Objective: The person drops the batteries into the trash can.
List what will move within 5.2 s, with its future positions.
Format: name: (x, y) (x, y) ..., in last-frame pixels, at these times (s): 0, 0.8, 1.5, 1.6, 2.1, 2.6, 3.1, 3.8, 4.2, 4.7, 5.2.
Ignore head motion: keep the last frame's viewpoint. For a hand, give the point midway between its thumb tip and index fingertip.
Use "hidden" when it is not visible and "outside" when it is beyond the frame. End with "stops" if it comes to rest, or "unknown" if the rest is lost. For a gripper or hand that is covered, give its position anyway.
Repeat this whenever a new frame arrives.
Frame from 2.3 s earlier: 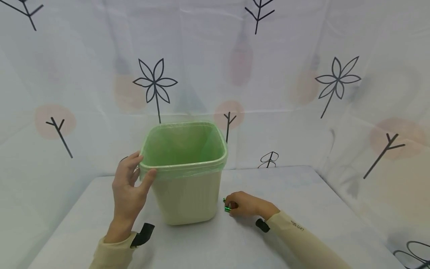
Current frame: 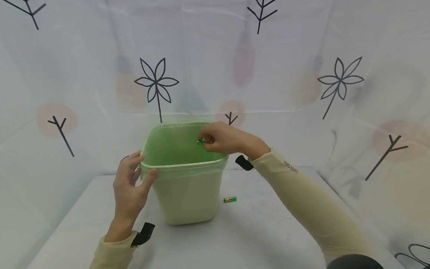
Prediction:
green AA battery: (202, 141) (191, 147) hidden hidden hidden hidden hidden hidden hidden hidden hidden
right hand: (207, 144) (196, 149) (194, 149) (194, 149) (212, 138) (238, 150) (240, 172) (237, 194) (234, 198) (234, 201) (235, 203)

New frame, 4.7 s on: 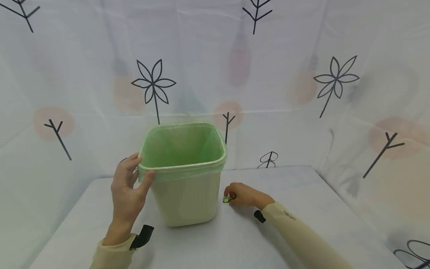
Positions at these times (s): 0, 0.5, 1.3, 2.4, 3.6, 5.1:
green AA battery: (228, 200) (229, 200) (228, 201) (237, 171) (218, 133) (188, 147)
right hand: (233, 202) (234, 203) (233, 203) (242, 173) (224, 137) (194, 149)

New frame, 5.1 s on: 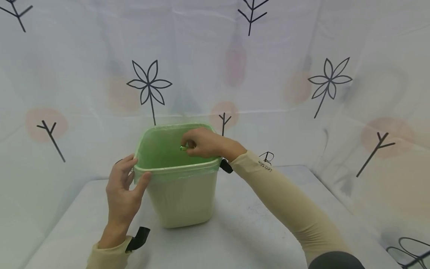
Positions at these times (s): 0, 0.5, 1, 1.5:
right hand: (190, 150) (189, 149) (189, 149) (198, 142)

